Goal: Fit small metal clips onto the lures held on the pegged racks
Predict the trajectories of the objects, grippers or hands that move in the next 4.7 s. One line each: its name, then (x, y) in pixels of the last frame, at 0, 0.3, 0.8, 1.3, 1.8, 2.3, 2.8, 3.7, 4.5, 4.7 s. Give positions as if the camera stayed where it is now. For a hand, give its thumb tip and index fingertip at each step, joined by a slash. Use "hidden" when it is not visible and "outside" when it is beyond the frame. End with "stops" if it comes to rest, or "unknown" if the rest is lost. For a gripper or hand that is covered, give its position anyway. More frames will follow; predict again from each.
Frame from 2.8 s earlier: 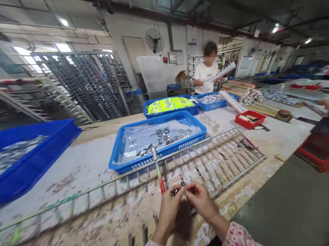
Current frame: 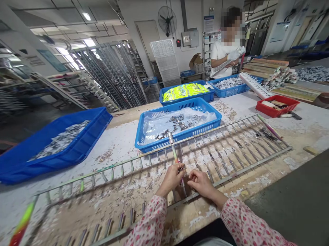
handful of shiny metal lures: (180, 169) (177, 169) (171, 182) (155, 177) (160, 171) (158, 176) (157, 180) (163, 190) hidden hidden
small shiny metal lure: hidden hidden (175, 175) (166, 165) hidden hidden hidden (171, 181) stops
left hand: (184, 169)/(183, 175) (183, 168)/(183, 163) (177, 181)/(179, 173) (160, 174)/(163, 178) (164, 169)/(167, 172) (163, 173)/(164, 179) (162, 179)/(162, 186) (168, 187)/(172, 189) (176, 196)/(177, 205) (176, 196)/(177, 205)
right hand: (191, 182)/(190, 180) (192, 178)/(190, 179) (177, 168)/(179, 174) (163, 158)/(164, 157) (165, 156)/(162, 156) (171, 185)/(169, 183) (173, 193)/(170, 191) (179, 192)/(176, 190) (194, 222)/(181, 215) (194, 226)/(186, 218)

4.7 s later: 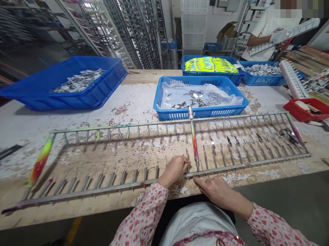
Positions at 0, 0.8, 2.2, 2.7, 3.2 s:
handful of shiny metal lures: hidden hidden (170, 161) (133, 171) (121, 207)
left hand: (188, 162)/(187, 169) (188, 162)/(187, 169) (176, 160)/(176, 156) (144, 166)/(145, 164) (131, 198)/(136, 195)
right hand: (200, 188)/(193, 180) (193, 198)/(190, 180) (181, 205)/(178, 183) (170, 206)/(167, 184) (143, 218)/(139, 194)

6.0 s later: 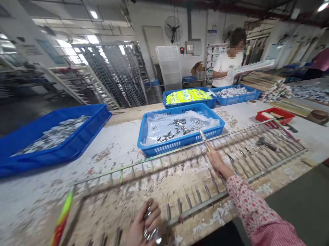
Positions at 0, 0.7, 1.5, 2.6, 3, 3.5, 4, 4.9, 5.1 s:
handful of shiny metal lures: (151, 229) (179, 199) (188, 169) (193, 167) (194, 171) (195, 172) (195, 170) (183, 174) (182, 171)
small shiny metal lure: hidden (183, 197) (195, 154) (201, 173) (201, 173) (201, 173) (202, 175) hidden hidden
small shiny metal lure: hidden hidden hidden hidden hidden hidden hidden (190, 163) (185, 156)
left hand: (150, 201)/(148, 208) (174, 185)/(174, 187) (192, 170)/(194, 175) (199, 168)/(199, 172) (200, 172)/(196, 177) (200, 172)/(195, 178) (200, 171)/(199, 175) (189, 176)/(189, 181) (184, 171)/(188, 173)
right hand: (210, 152)/(208, 143) (187, 192)/(187, 198) (195, 154)/(191, 150) (206, 187)/(204, 189) (204, 185)/(205, 184) (204, 187)/(206, 186) (205, 182)/(203, 184) (190, 166)/(190, 168) (186, 155)/(182, 152)

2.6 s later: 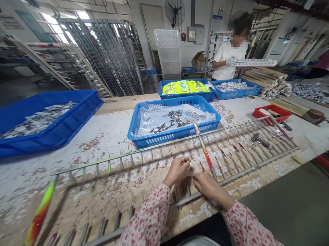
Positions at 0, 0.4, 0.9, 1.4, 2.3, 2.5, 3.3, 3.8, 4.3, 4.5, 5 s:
handful of shiny metal lures: (184, 162) (184, 165) (184, 166) (185, 165) (172, 169) (171, 165) (174, 164) (177, 166) (176, 165) (174, 166) (175, 170)
small shiny metal lure: hidden hidden hidden hidden (180, 157) (177, 150) hidden hidden hidden hidden hidden
left hand: (189, 163)/(189, 167) (190, 167)/(185, 172) (190, 167)/(185, 173) (190, 166)/(189, 170) (178, 170)/(178, 176) (174, 165)/(178, 167) (177, 166)/(180, 166) (178, 167)/(182, 168) (176, 167)/(180, 168) (177, 167)/(178, 171) (179, 172)/(177, 177)
right hand: (196, 182)/(193, 183) (194, 179)/(195, 178) (193, 181)/(195, 181) (195, 177)/(193, 179) (180, 160)/(180, 163) (177, 150)/(173, 146) (178, 150)/(174, 150) (179, 151)/(174, 150) (179, 150)/(175, 148) (184, 173)/(187, 179) (185, 185)/(184, 185)

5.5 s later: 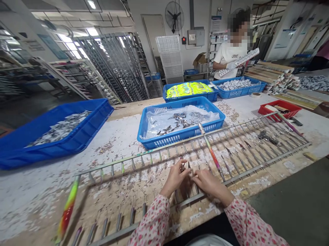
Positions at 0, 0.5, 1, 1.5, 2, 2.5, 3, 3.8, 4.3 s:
handful of shiny metal lures: (182, 167) (179, 178) (174, 173) (170, 168) (173, 168) (171, 171) (172, 175) (170, 180) (159, 178)
left hand: (188, 169)/(187, 163) (187, 182)/(189, 169) (179, 173)/(180, 171) (173, 167)/(176, 164) (175, 167)/(178, 167) (175, 170)/(176, 175) (177, 174)/(176, 180) (177, 185)/(179, 172) (167, 174)/(169, 177)
right hand: (194, 176)/(193, 179) (181, 171)/(180, 175) (180, 167)/(180, 171) (176, 151)/(171, 150) (175, 151)/(172, 149) (183, 189)/(181, 193) (182, 189)/(182, 188) (175, 175)/(175, 180) (171, 162)/(170, 165)

